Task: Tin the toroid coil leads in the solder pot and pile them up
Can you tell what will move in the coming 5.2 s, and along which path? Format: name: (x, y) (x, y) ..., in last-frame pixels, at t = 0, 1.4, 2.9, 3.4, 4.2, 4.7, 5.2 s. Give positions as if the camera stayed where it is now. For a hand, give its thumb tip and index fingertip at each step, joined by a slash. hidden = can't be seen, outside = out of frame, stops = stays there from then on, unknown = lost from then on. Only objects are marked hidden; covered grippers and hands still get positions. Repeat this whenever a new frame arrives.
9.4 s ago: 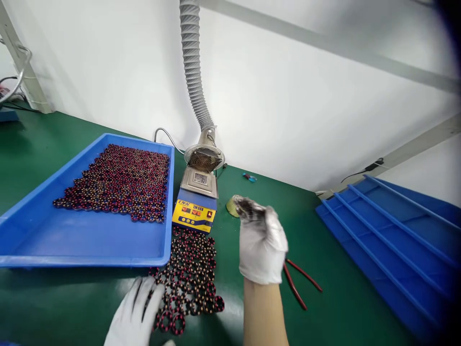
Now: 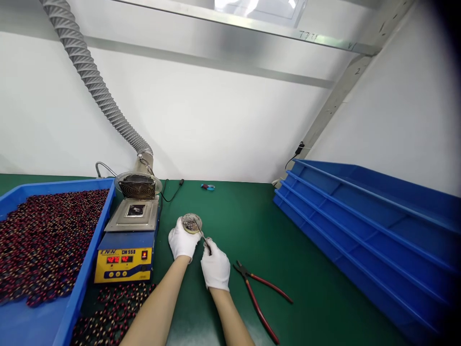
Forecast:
small yellow-green dross cup: (191, 226) (182, 221) stops
thin metal scraper: (202, 235) hidden (185, 227) stops
red-wound toroid coil: hidden hidden hidden hidden (86, 265) (80, 266) (77, 275)
left hand: (194, 225)/(182, 218) (183, 222)/(173, 216) unknown
right hand: (209, 245)/(205, 240) (212, 235)/(210, 230) (202, 238)/(205, 234) (175, 236)/(193, 224) (90, 263)/(94, 247) (70, 275)/(85, 259) (111, 242)/(113, 241)

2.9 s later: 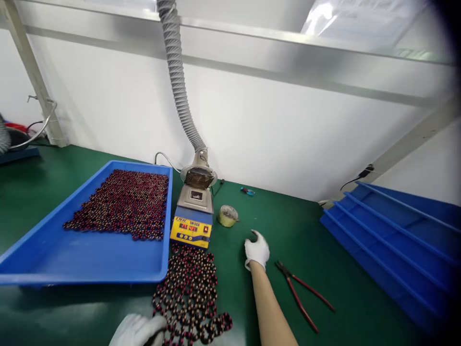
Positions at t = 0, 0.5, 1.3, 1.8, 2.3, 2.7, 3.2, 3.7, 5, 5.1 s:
red-wound toroid coil: hidden hidden (219, 214) (206, 215) (206, 220) (201, 210) (199, 216) hidden (198, 217) (198, 220)
right hand: (247, 232)/(250, 229) (238, 220)/(251, 215) (218, 214)/(212, 207) (205, 218)/(207, 212) (229, 205)/(224, 206) (197, 216)/(197, 203) (197, 218)/(199, 211) (198, 215)/(196, 210) (206, 216)/(199, 208) (207, 219)/(199, 209)

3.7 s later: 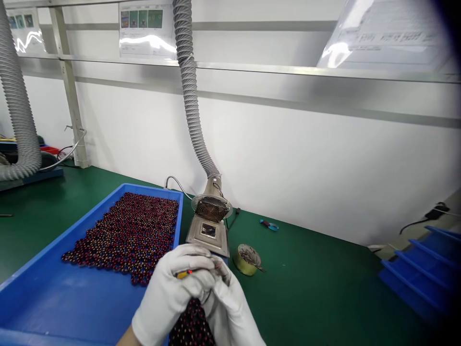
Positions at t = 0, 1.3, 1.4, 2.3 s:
left hand: (207, 275)/(213, 267) (196, 282)/(209, 283) (188, 272)/(193, 271) (205, 258)/(211, 252)
right hand: (209, 271)/(207, 259) (220, 279)/(211, 262) (222, 284)/(211, 263) unknown

